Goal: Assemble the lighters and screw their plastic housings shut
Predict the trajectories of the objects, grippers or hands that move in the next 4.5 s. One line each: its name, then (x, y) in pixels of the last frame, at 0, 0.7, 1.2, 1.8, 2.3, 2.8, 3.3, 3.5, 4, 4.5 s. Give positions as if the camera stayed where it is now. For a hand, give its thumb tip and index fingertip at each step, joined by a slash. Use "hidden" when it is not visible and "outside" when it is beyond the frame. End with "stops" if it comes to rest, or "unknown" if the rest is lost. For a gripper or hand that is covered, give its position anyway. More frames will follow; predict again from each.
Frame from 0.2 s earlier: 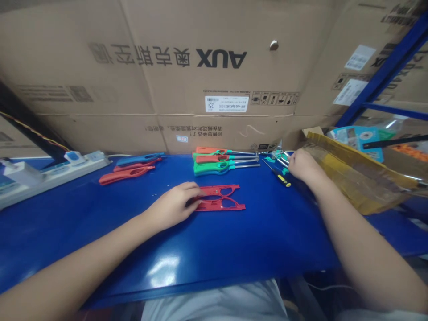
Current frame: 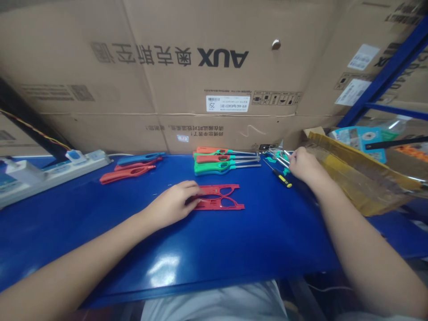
metal lighter nozzle tube with wires: hidden (283, 151) (239, 184) (226, 200) (225, 204) (223, 207) (223, 209) (222, 210) (223, 206) (223, 211)
left hand: (199, 198)/(206, 197) (196, 197)/(205, 197) (209, 196)/(213, 179) (214, 205)/(217, 200) (215, 212)/(218, 207) (215, 215)/(216, 210) (215, 216)/(217, 213) (212, 218)/(217, 212) (217, 214)/(221, 209) (217, 218)/(219, 215)
right hand: (289, 158)/(291, 156) (280, 153)/(280, 156) (237, 189)/(234, 190) (231, 203)/(222, 199) (227, 206)/(222, 203) (227, 207)/(222, 204) (231, 207)/(223, 205) (231, 208)/(221, 205) (231, 206)/(222, 202) (230, 211)/(222, 208)

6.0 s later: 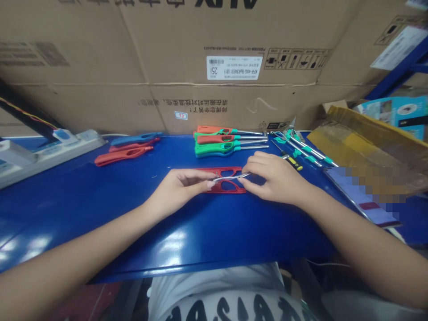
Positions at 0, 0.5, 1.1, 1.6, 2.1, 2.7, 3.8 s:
metal lighter nozzle tube with wires: (245, 176) (244, 181) (244, 185) (245, 190) (243, 191) (237, 191) (242, 191)
left hand: (216, 185)/(217, 177) (213, 181)/(215, 174) (214, 188)/(221, 184) (215, 188)/(223, 183) (214, 189)/(222, 185) (215, 189)/(222, 186) (214, 189)/(218, 185)
right hand: (241, 179)/(247, 180) (241, 184)/(244, 184) (246, 186)/(245, 191) (250, 191)/(245, 196) (253, 194)/(254, 200) (234, 193)/(234, 193) (241, 196)/(236, 192)

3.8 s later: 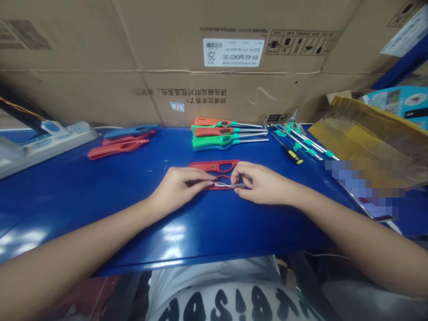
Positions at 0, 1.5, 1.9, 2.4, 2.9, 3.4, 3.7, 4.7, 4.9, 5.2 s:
left hand: (212, 183)/(216, 179) (212, 182)/(215, 176) (212, 182)/(215, 176) (211, 181)/(217, 178) (209, 179)/(218, 179) (207, 181)/(216, 179) (209, 183)/(214, 183) (214, 194)/(221, 180) (216, 196)/(223, 183) (216, 197)/(225, 190)
right hand: (239, 190)/(234, 186) (234, 182)/(236, 182) (236, 197)/(235, 194) (235, 195)/(228, 192) (235, 192)/(231, 193) (235, 191)/(232, 189) (233, 192)/(229, 187) (232, 185)/(229, 185) (232, 184)/(231, 188) (232, 188)/(229, 188)

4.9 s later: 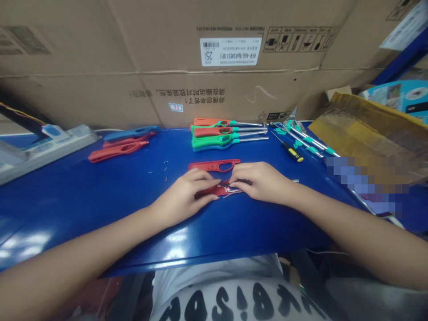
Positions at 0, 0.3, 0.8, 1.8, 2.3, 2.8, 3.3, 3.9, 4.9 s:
left hand: (217, 195)/(224, 183) (216, 197)/(225, 189) (213, 198)/(227, 192) (208, 202)/(225, 194) (207, 203)/(227, 194) (207, 202)/(227, 193) (206, 203)/(226, 193) (207, 202)/(226, 192) (210, 196)/(227, 191)
right hand: (232, 183)/(232, 187) (233, 187)/(229, 188) (236, 181)/(238, 184) (235, 187)/(236, 190) (235, 188)/(237, 193) (236, 187)/(237, 193) (234, 187)/(236, 192) (232, 186)/(234, 190) (239, 194)/(233, 192)

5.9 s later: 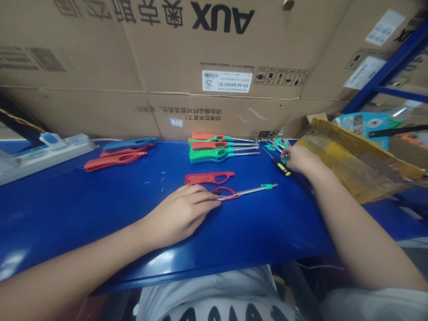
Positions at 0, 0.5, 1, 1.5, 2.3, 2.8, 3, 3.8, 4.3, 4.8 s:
red lighter housing half: (214, 195) (214, 196) (213, 197) (211, 198) (207, 198) (207, 201) (207, 201) (207, 203) (211, 202) (209, 209)
green plastic lighter trigger: (284, 156) (252, 164) (244, 182) (236, 183) (221, 193) (219, 197) (220, 197) (218, 199) (223, 201) (217, 204)
left hand: (209, 209)/(223, 206) (210, 203)/(225, 200) (214, 200)/(219, 199) (213, 199)/(213, 200) (212, 204)/(211, 194) (213, 208)/(213, 199) (214, 209)/(213, 200) (215, 208)/(219, 196) (212, 213)/(221, 201) (213, 201)/(220, 194)
right hand: (290, 165)/(281, 160) (253, 157)/(259, 157) (252, 178)/(243, 180) (244, 184)/(245, 186) (230, 194)/(228, 197) (230, 199)/(229, 202) (228, 199)/(230, 201) (228, 203)/(230, 206) (229, 199)/(230, 201) (229, 207)/(231, 205)

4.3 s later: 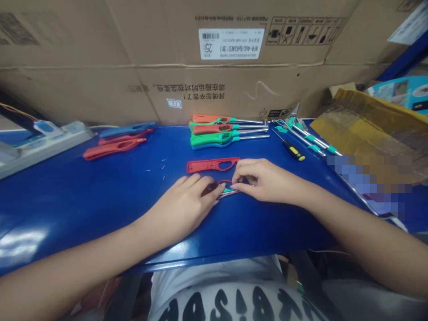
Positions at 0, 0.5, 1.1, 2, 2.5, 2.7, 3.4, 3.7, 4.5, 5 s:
red lighter housing half: (214, 190) (211, 198) (209, 195) (209, 191) (211, 191) (213, 190) (213, 189) (213, 190) (204, 194) (204, 194)
green plastic lighter trigger: (227, 191) (219, 195) (221, 196) (215, 189) stops
small black piezo igniter: hidden hidden hidden hidden hidden hidden hidden hidden (257, 123) (212, 173)
left hand: (216, 202)/(225, 189) (216, 189)/(224, 182) (221, 197)/(219, 196) (204, 194)/(216, 177) (199, 199)/(222, 179) (200, 198)/(224, 180) (202, 196)/(224, 180) (202, 197)/(224, 181) (212, 182)/(217, 163) (211, 178)/(214, 172)
right hand: (234, 187)/(235, 189) (233, 195)/(236, 193) (234, 199)/(233, 199) (285, 135)/(277, 130) (290, 131)/(285, 127) (288, 134)/(286, 133) (305, 132)/(300, 121) (303, 132)/(300, 128) (250, 126)/(254, 122) (217, 177)/(217, 167)

